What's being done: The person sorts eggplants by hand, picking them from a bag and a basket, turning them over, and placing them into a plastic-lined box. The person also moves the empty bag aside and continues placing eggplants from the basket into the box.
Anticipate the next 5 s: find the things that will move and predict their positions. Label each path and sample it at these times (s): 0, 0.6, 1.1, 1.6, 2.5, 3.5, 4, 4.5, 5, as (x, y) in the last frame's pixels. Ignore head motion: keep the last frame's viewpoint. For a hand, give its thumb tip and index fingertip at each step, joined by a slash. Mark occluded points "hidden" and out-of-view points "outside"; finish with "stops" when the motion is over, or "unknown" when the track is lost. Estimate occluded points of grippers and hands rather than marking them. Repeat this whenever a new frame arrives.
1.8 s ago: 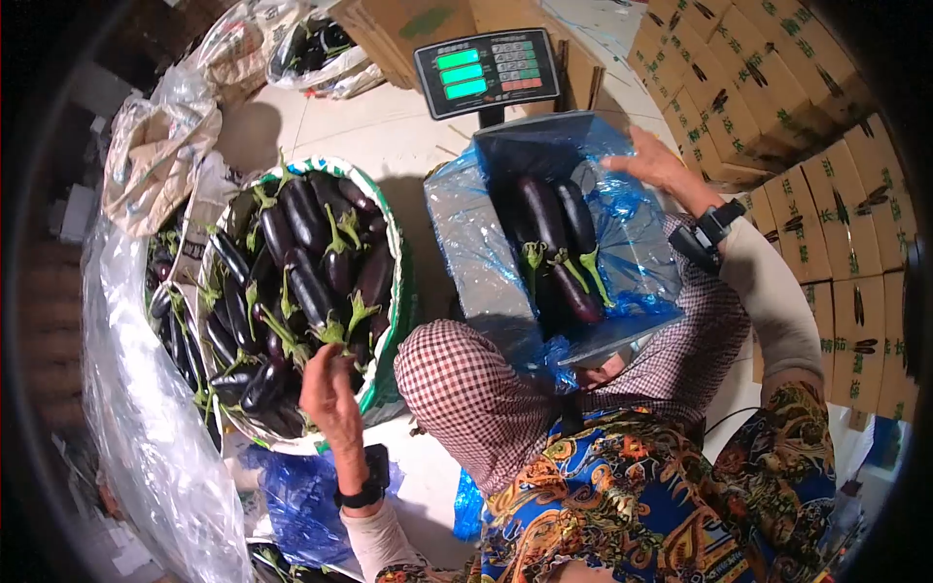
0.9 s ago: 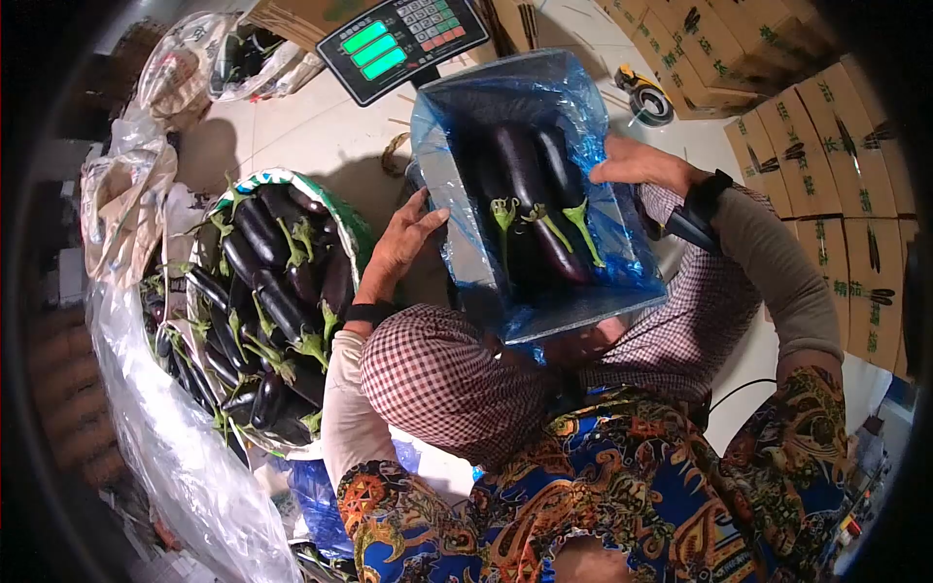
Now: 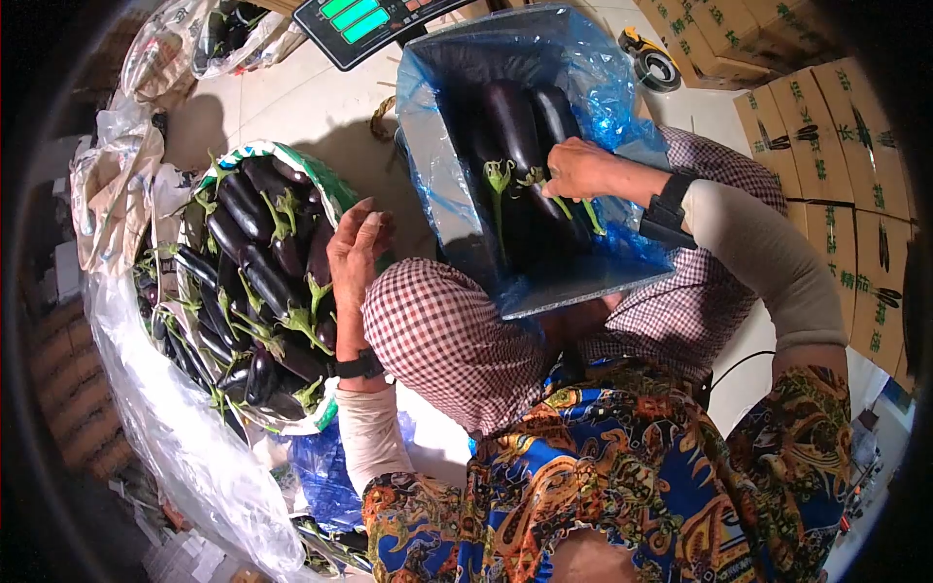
matte purple eggplant: (513, 127) (526, 120) (525, 116) (523, 122) (521, 120) (516, 111) (575, 25) (348, 92) (301, 209)
glossy dark eggplant: (197, 267) (197, 267) (197, 267) (197, 267) (194, 267) (185, 242) (360, 110) (519, 237) (421, 244)
left hand: (377, 217)/(376, 203) (399, 271)/(404, 254) (394, 304)/(389, 287) (335, 344)/(330, 326) (198, 285)/(193, 289) (184, 244)/(183, 224) (350, 107)/(370, 85) (531, 315)/(509, 207) (439, 341)/(386, 249)
right hand: (547, 191)/(570, 188) (538, 188)/(552, 197) (538, 188)/(550, 199) (528, 192)/(540, 207) (538, 185)/(545, 193) (527, 150)/(542, 178) (675, 116)/(677, 156) (414, 138)/(448, 144) (341, 247)/(333, 244)

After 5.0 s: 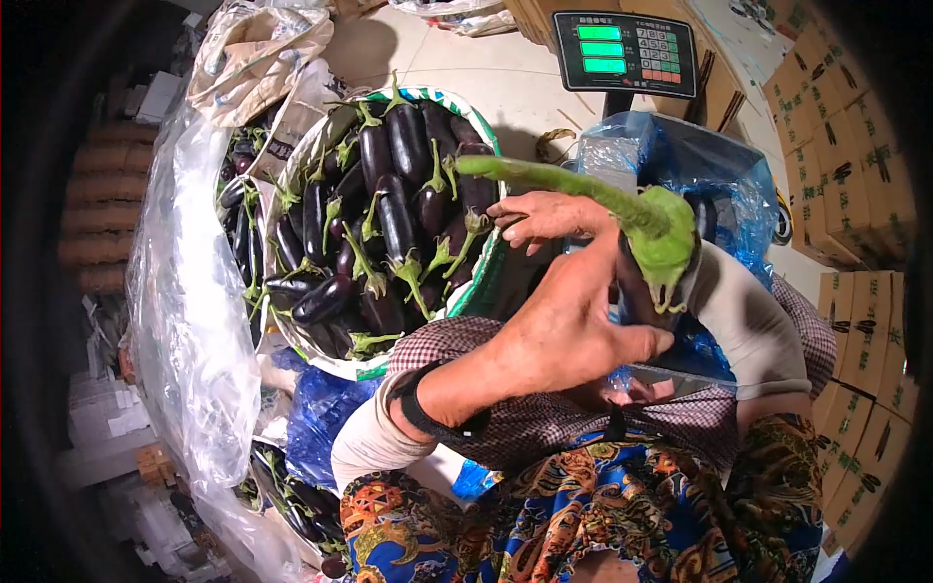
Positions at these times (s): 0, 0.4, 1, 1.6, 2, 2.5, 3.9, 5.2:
glossy dark eggplant: (652, 277) (663, 212) (753, 213) (738, 208) (743, 218) (728, 234) (682, 228) hidden
left hand: (646, 350)/(648, 267) (636, 223)/(681, 160) (713, 241)/(689, 202) (733, 279)/(721, 248) (724, 281)/(722, 259) (696, 297)/(686, 256) (665, 385)/(684, 362) (285, 283)/(284, 293)
right hand: (516, 233)/(499, 225) (676, 184)/(640, 193) (769, 215)/(737, 178) (755, 195)/(721, 184) (755, 221)/(720, 195) (716, 236)/(703, 222) (669, 247)/(683, 208) (667, 266)/(649, 218)

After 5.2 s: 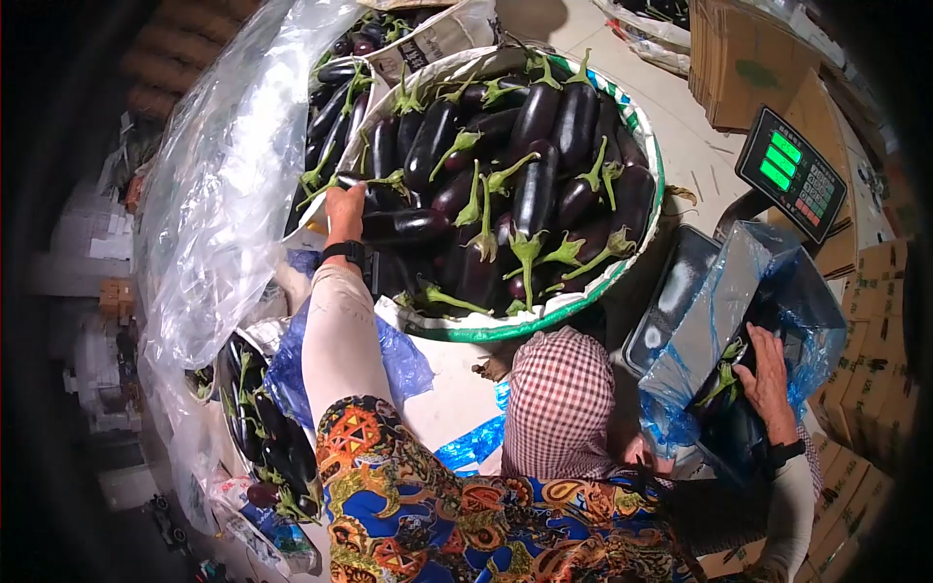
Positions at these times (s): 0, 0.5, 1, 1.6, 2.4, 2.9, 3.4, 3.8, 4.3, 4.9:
long-stemmed dark eggplant: (367, 189) (360, 195) (342, 174) (766, 256) (837, 320) (808, 266) (813, 274) (807, 276) (810, 293) (809, 337)
curved dark eggplant: (765, 326) (765, 326) (765, 326) (765, 326) (764, 324) (810, 325) (776, 331) (756, 326) (769, 336) (807, 362)
left hand: (357, 186)/(348, 196) (362, 198)/(354, 195) (332, 181)/(334, 172) (726, 259)/(707, 214) (821, 305)/(809, 267) (784, 243)/(772, 206) (797, 265)/(778, 220) (795, 269)/(779, 236) (799, 307)/(778, 274) (785, 357)/(810, 299)
right hand: (743, 370)/(752, 324) (743, 362)/(752, 322) (746, 362)/(752, 321) (746, 368)/(760, 327) (745, 345)/(748, 322) (844, 345)/(849, 331) (757, 352)/(759, 346) (733, 343)/(750, 332) (755, 348)/(744, 345) (798, 393)/(784, 384)

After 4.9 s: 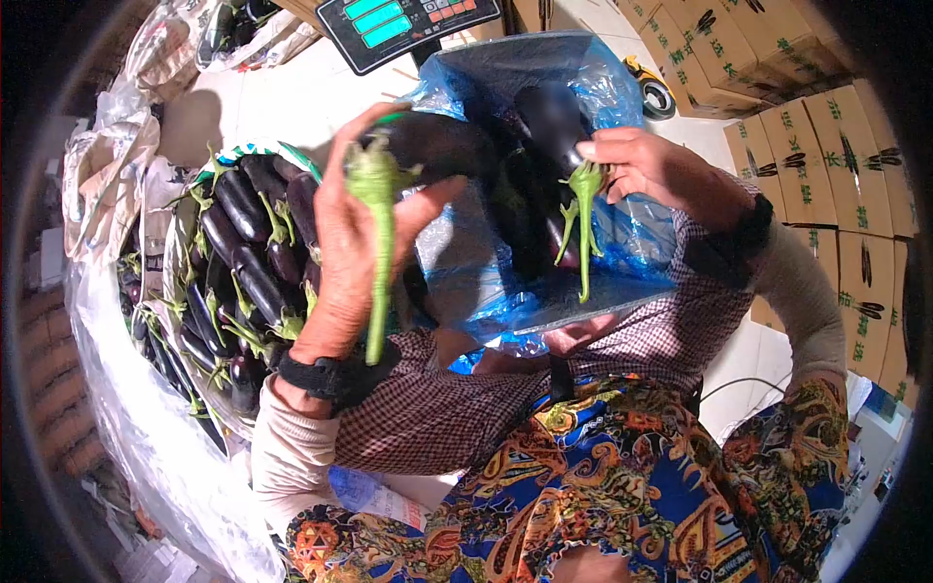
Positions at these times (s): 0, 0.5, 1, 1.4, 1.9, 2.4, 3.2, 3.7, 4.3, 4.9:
long-stemmed dark eggplant: (426, 149) (517, 140) (500, 148) (493, 158) (493, 158) (493, 158) (493, 158) (485, 146) (491, 179) (500, 164)
curved dark eggplant: (554, 124) (567, 119) (566, 130) (564, 140) (555, 136) (456, 76) (269, 186) (260, 197) (260, 197) (261, 187)
left hand: (456, 189)/(404, 111) (509, 166)/(525, 114) (531, 210)/(540, 198) (502, 205)/(502, 193) (511, 225)/(509, 171) (432, 168)/(413, 154) (338, 221)/(311, 176) (501, 215)/(515, 191) (484, 183)/(493, 138) (262, 211)/(235, 193)
right hand: (591, 157)/(573, 166) (598, 132)/(586, 162) (600, 144)/(591, 170) (600, 149)/(592, 177) (595, 146)/(590, 176) (541, 164)/(532, 152) (539, 191)/(549, 186) (534, 191)/(558, 170) (561, 181)/(563, 155) (642, 77)/(647, 58)

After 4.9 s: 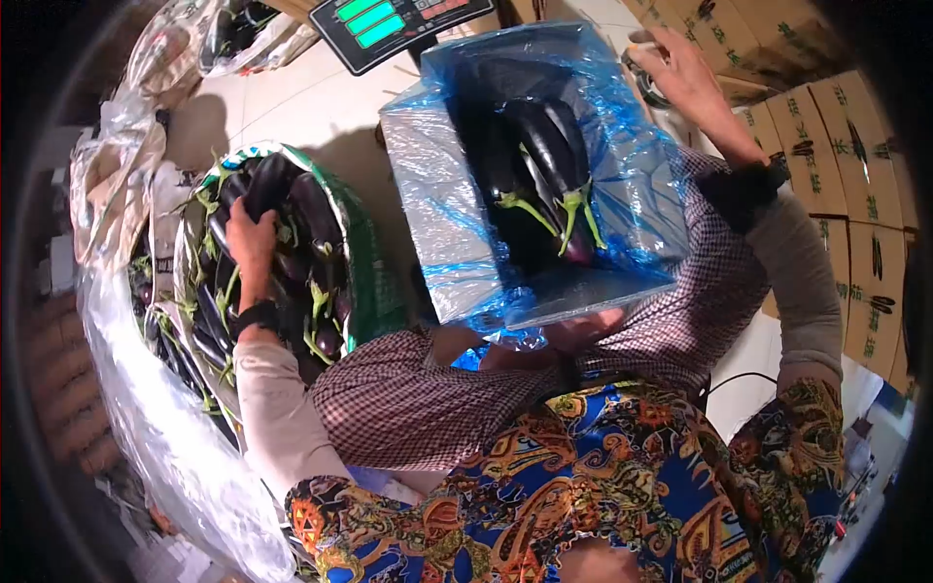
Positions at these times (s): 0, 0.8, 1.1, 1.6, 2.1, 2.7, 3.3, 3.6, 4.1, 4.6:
glossy dark eggplant: (545, 149) (545, 149) (545, 149) (527, 124) (519, 136) (516, 137) (518, 134) (522, 136) (521, 134) (517, 130)
curved dark eggplant: (264, 189) (547, 173) (626, 161) (632, 173) (622, 189) (577, 197) (579, 199) (582, 203) (587, 215) (584, 211)
left hand: (266, 212)/(239, 196) (508, 182)/(513, 122) (483, 172)/(478, 115) (549, 196)/(566, 149) (519, 182)/(540, 154) (514, 186)/(532, 163) (515, 185)/(534, 161) (511, 188)/(535, 162) (513, 188)/(536, 161) (518, 184)/(538, 148)
right hand: (636, 64)/(642, 43) (545, 217)/(547, 168) (634, 154)/(595, 138) (635, 150)/(604, 146) (608, 166)/(607, 146) (570, 191)/(584, 130) (559, 161)/(560, 142) (556, 156)/(564, 151) (565, 171)/(573, 169) (567, 180)/(569, 166)

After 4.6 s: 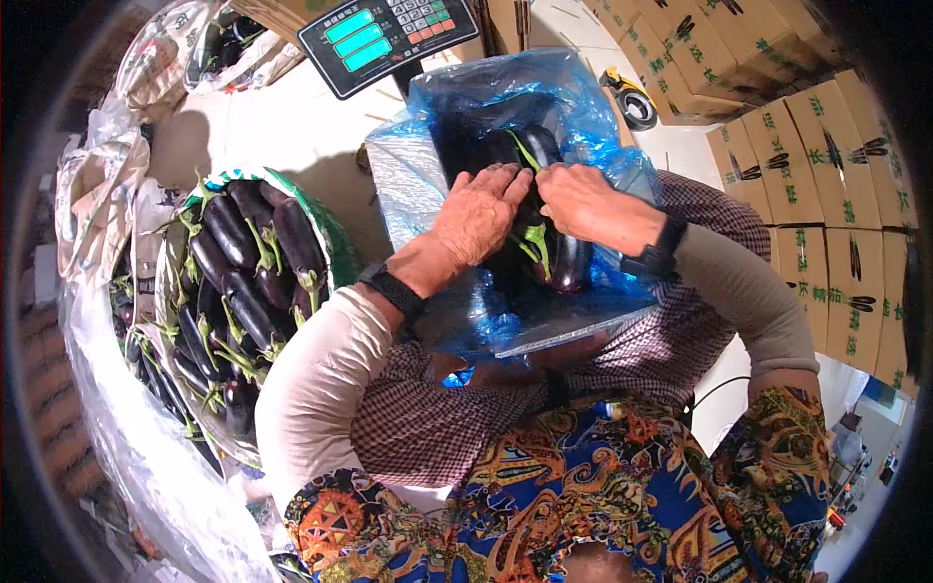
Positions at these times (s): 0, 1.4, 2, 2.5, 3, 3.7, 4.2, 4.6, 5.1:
box lined with blue plastic: (518, 207) (510, 188) (489, 208) (525, 178) (545, 183) (544, 178) (545, 177) (538, 179) (523, 206)
glossy dark eggplant: (503, 157) (513, 181) stops
plump purple eggplant: (239, 407) (239, 407) (239, 407) (239, 407) (239, 407) (239, 407) (239, 407) (224, 382) (217, 366)
left hand: (505, 212)/(525, 176) (569, 360)/(591, 306) (590, 387)/(593, 346) (578, 399)/(579, 354) (264, 484)/(231, 445) (300, 445)/(270, 419) (262, 372)/(245, 375) (183, 432)/(183, 421) (162, 386)/(167, 357)
right hand: (553, 206)/(554, 193) (597, 124)/(591, 106) (588, 111)/(591, 100) (573, 132)/(590, 88) (576, 138)/(587, 95) (576, 138)/(586, 94) (579, 136)/(589, 92) (577, 137)/(587, 94) (564, 150)/(580, 101)

